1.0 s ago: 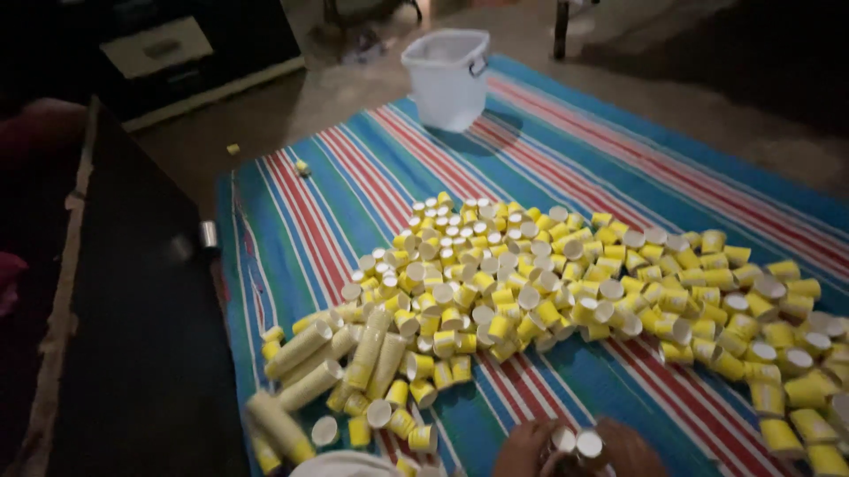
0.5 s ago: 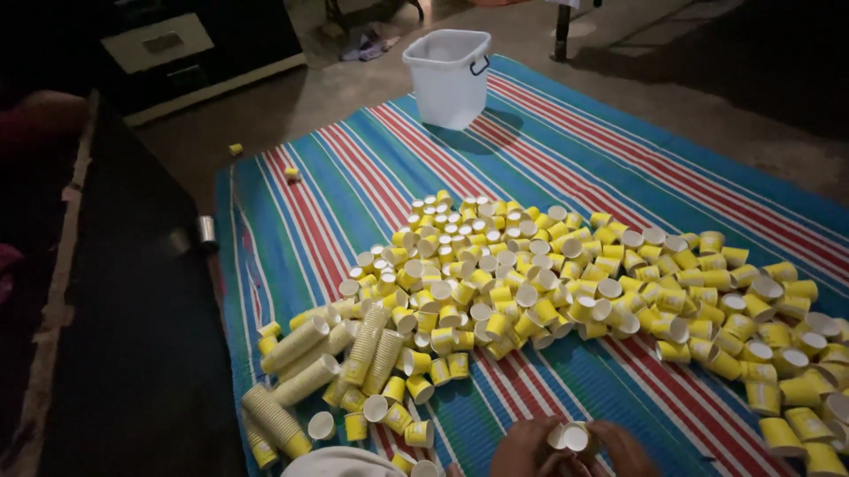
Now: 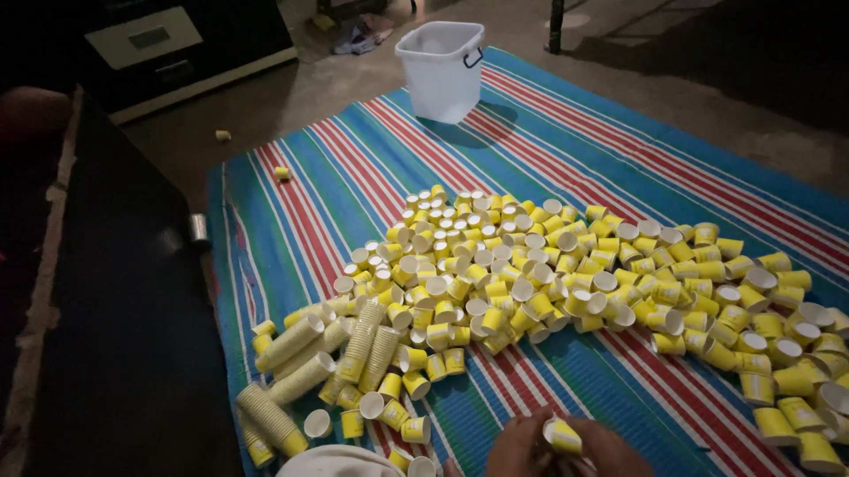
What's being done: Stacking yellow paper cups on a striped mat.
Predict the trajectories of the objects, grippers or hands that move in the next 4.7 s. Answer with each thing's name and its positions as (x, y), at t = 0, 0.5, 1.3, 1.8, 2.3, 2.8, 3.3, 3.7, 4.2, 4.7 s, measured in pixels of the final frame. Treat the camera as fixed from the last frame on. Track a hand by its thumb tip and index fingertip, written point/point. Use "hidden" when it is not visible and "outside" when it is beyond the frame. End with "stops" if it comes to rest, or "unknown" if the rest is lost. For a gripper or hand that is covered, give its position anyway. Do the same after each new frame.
yellow paper cup: (775, 425) (775, 425) (757, 430) (748, 432) (580, 416) hidden hidden hidden hidden hidden
yellow paper cup: hidden hidden hidden hidden (606, 428) (495, 403) (495, 406) (495, 407) (555, 425) hidden
left hand: (552, 457)/(549, 412) (557, 457)/(548, 406) (558, 455)/(549, 419) (555, 454)/(541, 406) (555, 457)/(549, 414) (558, 454)/(552, 419) (524, 416)/(515, 394) (503, 406)/(489, 385) (537, 425)/(525, 388) (562, 450)/(554, 408)
right hand: (567, 455)/(564, 420) (561, 453)/(554, 407) (736, 427)/(761, 394) (712, 438)/(719, 419) (591, 429)/(596, 402) (569, 440)/(570, 418) (568, 442)/(567, 416) (570, 444)/(570, 410) (556, 453)/(563, 411) (574, 451)/(570, 409)

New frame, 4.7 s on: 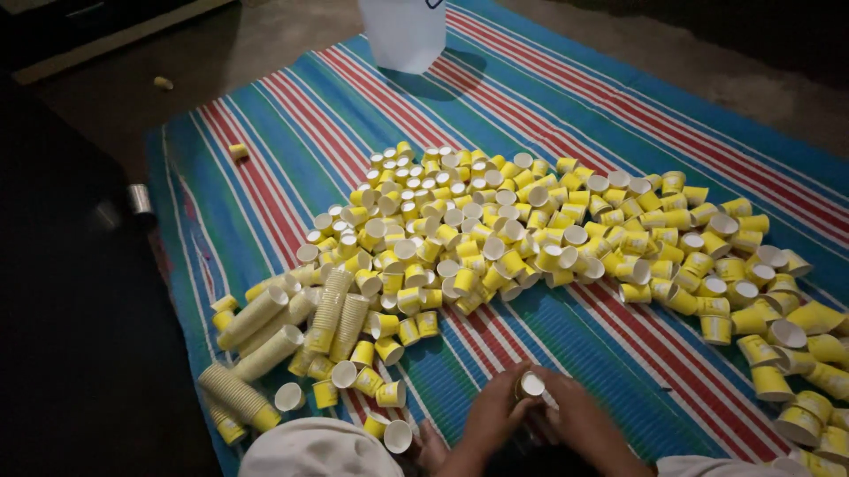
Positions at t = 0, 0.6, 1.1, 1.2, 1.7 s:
yellow paper cup: (771, 383) (764, 378) (703, 365) (679, 364) (556, 381)
right hand: (546, 401)/(542, 363) (745, 392)/(776, 364) (690, 373)/(718, 352) (667, 377)/(692, 349) (553, 399)/(569, 367)

